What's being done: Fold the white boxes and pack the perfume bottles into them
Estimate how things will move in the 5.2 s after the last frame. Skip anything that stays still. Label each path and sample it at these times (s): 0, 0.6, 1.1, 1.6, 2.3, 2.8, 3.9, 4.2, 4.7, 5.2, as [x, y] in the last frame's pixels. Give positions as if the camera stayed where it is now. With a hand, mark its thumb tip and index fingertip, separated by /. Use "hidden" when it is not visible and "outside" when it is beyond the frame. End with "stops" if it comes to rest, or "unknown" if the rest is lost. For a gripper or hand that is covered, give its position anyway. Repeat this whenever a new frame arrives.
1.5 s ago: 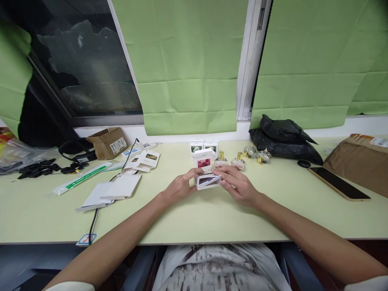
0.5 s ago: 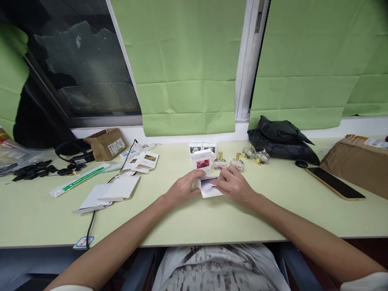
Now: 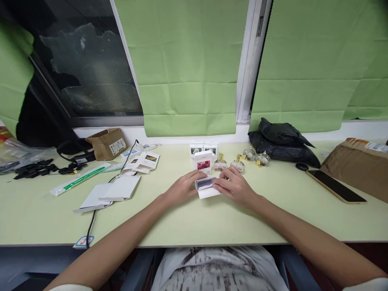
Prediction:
white perfume box with red flower picture: [207, 188] [206, 189] [206, 187] [173, 157] [178, 160] stops
white perfume box with red flower picture: [204, 162] [204, 162] [204, 162] [204, 162] [204, 162] [204, 162] [206, 173] [208, 177] [206, 179] [208, 182]
left hand: [203, 189]/[208, 179] [202, 189]/[208, 178] [202, 188]/[207, 178] [179, 162]/[176, 154] [182, 164]/[171, 157] [195, 171]/[190, 158] [203, 180]/[200, 173] [196, 178]/[199, 170] [193, 180]/[199, 171] [198, 183]/[204, 174]
right hand: [216, 185]/[214, 184] [215, 188]/[215, 190] [217, 187]/[211, 185] [227, 171]/[226, 162] [227, 168]/[228, 160] [223, 170]/[226, 152] [223, 168]/[223, 161] [221, 169]/[224, 163] [221, 171]/[221, 160] [219, 172]/[220, 166]

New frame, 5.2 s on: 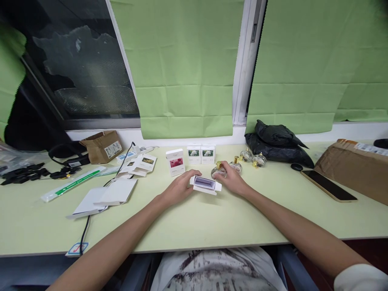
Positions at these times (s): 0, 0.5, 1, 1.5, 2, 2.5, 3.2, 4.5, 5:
white perfume box with red flower picture: [206, 184] [203, 179] [203, 175] [204, 179] [203, 178] [208, 180] [206, 183] [206, 177] [206, 178]
round glass perfume bottle with gold cap: [218, 171] [221, 171] [216, 173] [210, 177] [207, 176] [206, 178] [205, 181] hidden hidden
left hand: [195, 186]/[202, 176] [189, 178]/[196, 171] [190, 178]/[195, 170] [190, 179]/[196, 172] [193, 180]/[197, 173] [204, 184]/[203, 177] [196, 186]/[201, 179] [199, 179]/[193, 167] [198, 179]/[197, 170]
right hand: [216, 174]/[217, 167] [218, 174]/[222, 173] [217, 177]/[216, 170] [214, 182]/[212, 175] [215, 182]/[209, 175] [217, 181]/[212, 168] [214, 192]/[210, 184] [219, 176]/[216, 163] [220, 179]/[213, 172]

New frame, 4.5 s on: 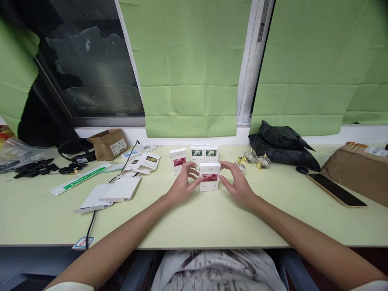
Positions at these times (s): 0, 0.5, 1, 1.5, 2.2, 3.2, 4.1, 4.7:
white perfume box with red flower picture: [209, 177] [209, 178] [210, 177] [209, 178] [209, 177] [210, 181] [210, 184] [208, 189]
left hand: [202, 179]/[196, 166] [201, 179]/[200, 170] [203, 180]/[203, 167] [202, 178]/[199, 167] [202, 179]/[203, 170] [203, 184]/[203, 178] [207, 192]/[214, 179] [212, 200]/[214, 180]
right hand: [222, 176]/[220, 163] [223, 179]/[217, 172] [220, 180]/[218, 164] [220, 181]/[218, 166] [225, 174]/[227, 161] [223, 180]/[217, 173] [223, 179]/[216, 178] [220, 181]/[214, 179]

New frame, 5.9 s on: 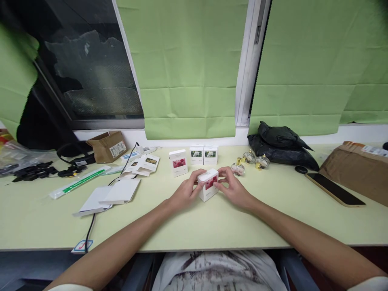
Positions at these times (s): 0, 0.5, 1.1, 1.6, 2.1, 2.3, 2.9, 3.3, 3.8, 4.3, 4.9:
white perfume box with red flower picture: [178, 162] [178, 162] [178, 162] [178, 162] [178, 162] [178, 162] [178, 162] [178, 162] [179, 161] [198, 171] [210, 182]
white perfume box with red flower picture: [209, 184] [211, 179] [213, 169] [211, 165] [211, 162] stops
round glass perfume bottle with gold cap: [238, 168] [238, 168] [238, 168] [238, 168] [238, 168] [238, 168] [238, 168] [238, 168] [238, 168] [234, 168] [228, 169]
left hand: [203, 183]/[206, 172] [202, 181]/[201, 172] [206, 187]/[207, 173] [205, 184]/[207, 174] [198, 181]/[206, 171] [193, 181]/[205, 173] [201, 181]/[210, 173] [201, 181]/[206, 171] [183, 161]/[173, 149] [195, 174]/[191, 164] [199, 184]/[206, 184]
right hand: [215, 182]/[216, 174] [219, 177]/[216, 169] [219, 179]/[222, 171] [217, 179]/[214, 173] [214, 184]/[211, 171] [213, 185]/[209, 173] [212, 184]/[211, 170] [215, 179]/[214, 168] [223, 171]/[217, 164] [232, 169]/[234, 164] [228, 173]/[230, 165]

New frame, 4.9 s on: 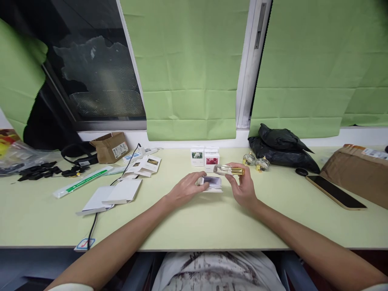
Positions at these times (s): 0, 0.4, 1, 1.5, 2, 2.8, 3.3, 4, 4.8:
round glass perfume bottle with gold cap: [228, 170] [217, 177] [211, 181] [211, 181] [212, 178] stops
left hand: [200, 185]/[207, 185] [201, 186]/[206, 182] [198, 186]/[204, 183] [197, 187]/[205, 183] [200, 187]/[206, 182] [200, 186]/[205, 180] [199, 185]/[206, 179] [199, 185]/[207, 179] [204, 187]/[197, 178]
right hand: [229, 175]/[231, 166] [221, 182]/[222, 173] [216, 187]/[211, 178] [217, 187]/[209, 177] [221, 183]/[221, 166] [219, 182]/[210, 171] [218, 182]/[209, 171] [218, 183]/[208, 177] [219, 182]/[221, 174]

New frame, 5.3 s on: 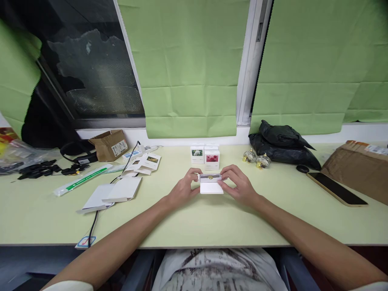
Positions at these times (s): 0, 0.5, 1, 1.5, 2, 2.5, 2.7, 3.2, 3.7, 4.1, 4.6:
left hand: [201, 186]/[198, 182] [202, 187]/[199, 179] [201, 184]/[203, 179] [204, 185]/[204, 179] [207, 191]/[205, 175] [215, 201]/[212, 174] [214, 202]/[212, 173] [215, 198]/[213, 174] [212, 191]/[211, 174] [215, 197]/[214, 175] [212, 194]/[213, 176]
right hand: [222, 182]/[222, 181] [223, 181]/[215, 179] [223, 181]/[215, 179] [224, 181]/[218, 178] [221, 179]/[218, 166] [223, 179]/[216, 177] [220, 179]/[217, 173] [217, 181]/[214, 178] [216, 182]/[216, 176] [215, 183]/[217, 174] [215, 183]/[214, 178]

